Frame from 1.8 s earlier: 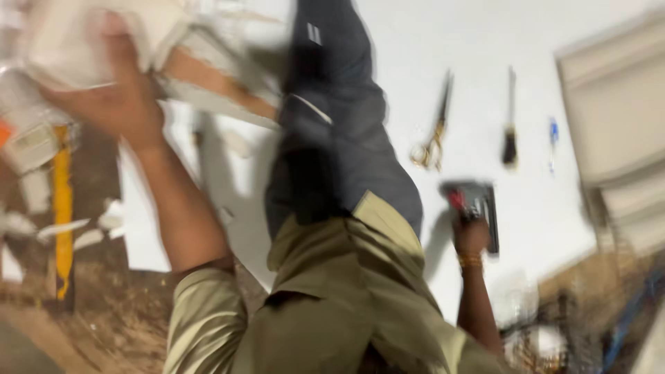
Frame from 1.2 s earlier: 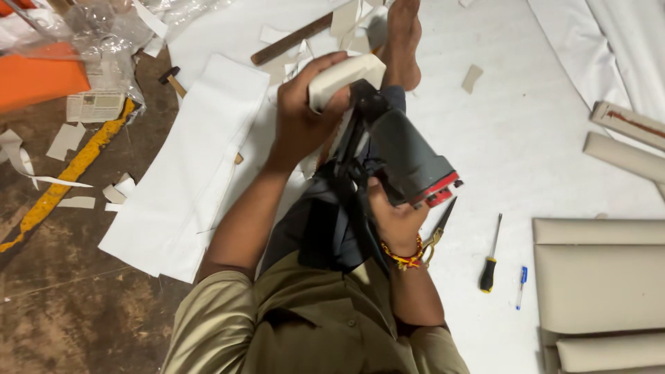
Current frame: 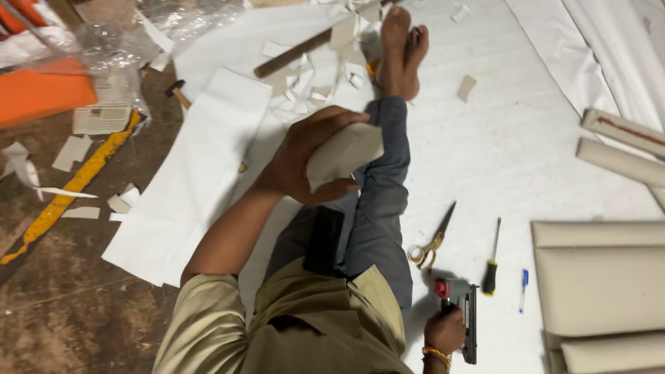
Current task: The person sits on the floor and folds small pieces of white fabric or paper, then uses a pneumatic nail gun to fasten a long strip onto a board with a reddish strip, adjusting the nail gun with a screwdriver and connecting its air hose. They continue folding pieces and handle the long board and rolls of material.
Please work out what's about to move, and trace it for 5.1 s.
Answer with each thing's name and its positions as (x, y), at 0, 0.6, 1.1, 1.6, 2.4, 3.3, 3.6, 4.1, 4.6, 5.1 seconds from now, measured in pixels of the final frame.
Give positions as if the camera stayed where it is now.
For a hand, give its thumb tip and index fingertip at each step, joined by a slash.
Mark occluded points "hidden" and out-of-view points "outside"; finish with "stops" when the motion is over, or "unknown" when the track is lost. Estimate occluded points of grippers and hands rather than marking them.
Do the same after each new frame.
long wooden board wrapped in beige fabric: (343, 156) (395, 178) (388, 191) (394, 196) (393, 191) (389, 180) (390, 181) (387, 183) (385, 181) (360, 152)
left hand: (357, 190)/(363, 119) (419, 269)/(420, 242) (410, 280)/(414, 259) (426, 277)/(427, 269) (426, 279)/(422, 264) (425, 272)/(416, 258) (424, 275)/(422, 259) (416, 277)/(413, 258) (416, 271)/(414, 224) (360, 203)/(352, 164)
right hand: (442, 305)/(451, 306) (429, 274)/(440, 251) (416, 268)/(425, 267) (445, 276)/(453, 276) (434, 266)/(430, 267) (433, 260)/(428, 258) (423, 266)/(430, 261) (421, 259)/(421, 260) (407, 243)/(402, 246) (358, 180)/(348, 183)

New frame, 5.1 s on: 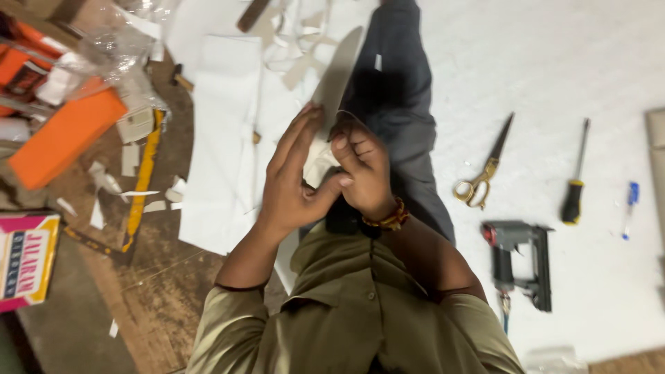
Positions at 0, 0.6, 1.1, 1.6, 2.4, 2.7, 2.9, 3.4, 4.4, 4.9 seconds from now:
long wooden board wrapped in beige fabric: (330, 104) (267, 126) (256, 119) (257, 120) (232, 104) (250, 98) (242, 87) (234, 79) (235, 72) (226, 65)
grey and red pneumatic nail gun: (517, 258) (517, 258) (517, 258) (517, 258) (517, 258) (517, 258) (517, 258) (520, 250) (346, 132) (325, 107)
left hand: (339, 170)/(317, 125) (239, 158)/(245, 144) (226, 142)/(244, 122) (228, 132)/(245, 116) (250, 91)/(233, 61) (251, 76)/(232, 51) (252, 61)/(229, 38) (262, 49)/(228, 25) (266, 80)/(239, 40) (251, 39)/(222, 8)
right hand: (340, 138)/(332, 144) (266, 162)/(270, 160) (263, 153)/(267, 135) (266, 135)/(264, 124) (257, 94)/(263, 105) (323, 108)/(322, 104) (491, 151)/(495, 158) (491, 247)/(518, 255) (360, 149)/(360, 140) (348, 131)/(341, 122)

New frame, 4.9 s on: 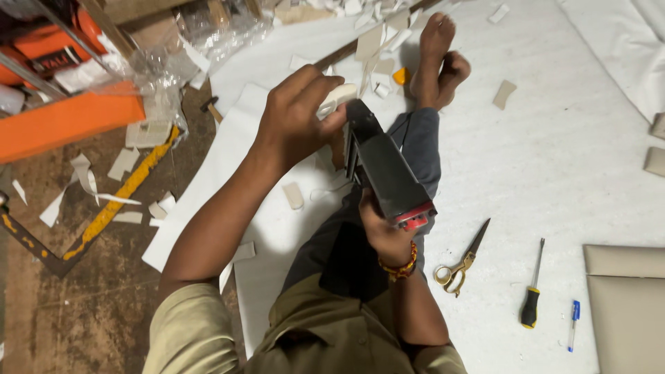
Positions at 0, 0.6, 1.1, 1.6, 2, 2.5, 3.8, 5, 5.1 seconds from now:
long wooden board wrapped in beige fabric: (338, 119) (336, 119) (339, 118) (337, 114) (337, 121) (338, 115) (289, 184) stops
grey and red pneumatic nail gun: (384, 171) (381, 170) (380, 171) (376, 163) (400, 164) (378, 144) (557, 235) (549, 277) (548, 273)
left hand: (346, 106)/(337, 80) (345, 106)/(336, 82) (348, 109)/(341, 86) (346, 100)/(339, 79) (358, 88)/(340, 64) (347, 86)/(339, 65) (443, 249)/(453, 279) (385, 342)/(407, 338) (387, 332)/(405, 330)
right hand: (377, 196)/(376, 187) (362, 194)/(369, 187) (366, 196)/(365, 188) (358, 190)/(362, 182) (377, 178)/(389, 172) (369, 164)/(383, 157) (529, 260)/(521, 236) (550, 279)/(541, 270) (541, 277)/(538, 266)

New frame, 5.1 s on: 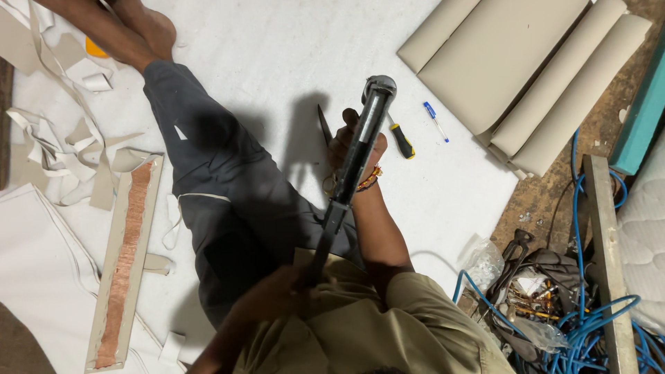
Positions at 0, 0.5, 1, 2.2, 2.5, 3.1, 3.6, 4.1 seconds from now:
grey and red pneumatic nail gun: (364, 140) (353, 134) (349, 115) (331, 116) (329, 117) (339, 114) stops
left hand: (319, 290)/(331, 270) (325, 251)/(318, 217) (373, 170)/(345, 116) (321, 139)/(322, 111) (317, 136)/(317, 108) (329, 148)/(326, 111) (325, 145)/(327, 108) (325, 141)/(322, 108)
right hand: (372, 136)/(362, 130) (364, 135)/(351, 128) (359, 140)/(345, 133) (349, 132)/(333, 122) (343, 130)/(325, 119) (353, 133)/(339, 127) (351, 136)/(339, 128) (351, 135)/(336, 123)

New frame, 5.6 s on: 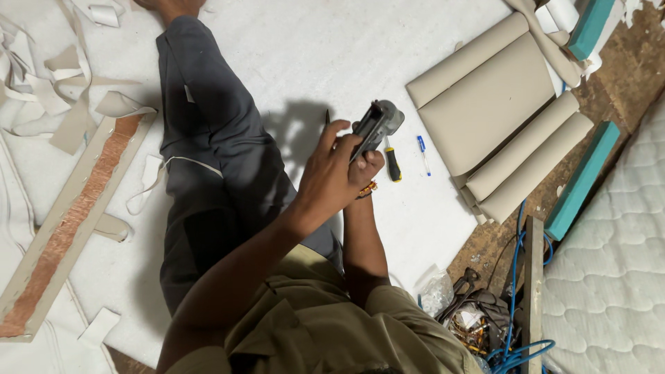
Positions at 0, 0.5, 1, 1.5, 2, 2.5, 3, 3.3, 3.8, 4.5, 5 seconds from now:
grey and red pneumatic nail gun: (370, 133) (389, 126) (394, 133) (400, 141) (376, 135) (353, 142) (353, 148) (354, 147) (350, 149) (344, 138) (348, 135)
screwdriver with black and yellow handle: (391, 152) (391, 152) (391, 152) (391, 152) (386, 142) (398, 165) (406, 176) (398, 166) (377, 154) (370, 150) (363, 152)
left hand: (363, 170)/(358, 137) (345, 204)/(337, 204) (360, 205)/(350, 209) (374, 215)/(369, 218) (361, 222)/(348, 214) (345, 224)/(325, 217) (345, 226)/(326, 220) (346, 224)/(328, 214) (345, 218)/(331, 214) (336, 213)/(328, 203) (343, 212)/(333, 202)
right hand: (371, 151)/(359, 142) (400, 136)/(391, 129) (408, 139)/(404, 137) (411, 134)/(410, 137) (388, 139)/(386, 154) (395, 178)/(403, 177) (408, 195)/(413, 181) (402, 180)/(405, 175) (376, 167)/(380, 162) (360, 162)/(371, 161) (362, 158)/(363, 158)

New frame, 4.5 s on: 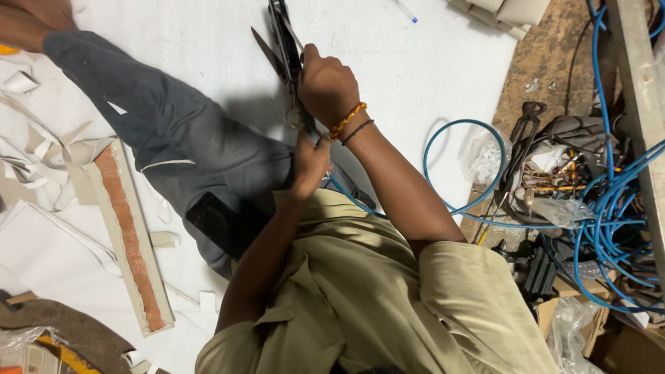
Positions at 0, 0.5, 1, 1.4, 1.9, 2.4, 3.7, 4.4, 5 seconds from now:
grey and red pneumatic nail gun: (289, 52) (292, 45) (289, 42) (289, 45) (293, 44) (294, 43) (293, 41) stops
screwdriver with black and yellow handle: (302, 50) (303, 56) (301, 59) (317, 46) (308, 56) (304, 48) (308, 52) (309, 56) (304, 52)
left hand: (328, 135)/(318, 130) (337, 129)/(324, 125) (327, 117)/(327, 104) (336, 122)/(327, 110) (335, 124)/(326, 118) (338, 124)/(325, 120) (336, 124)/(324, 118) stops
right hand: (302, 71)/(311, 63) (308, 64)/(311, 62) (313, 67)/(306, 64) (326, 57)/(325, 49) (313, 75)/(315, 60) (310, 56)/(314, 51) (314, 61)/(317, 53) (311, 68)/(314, 51) (307, 66)/(311, 50)

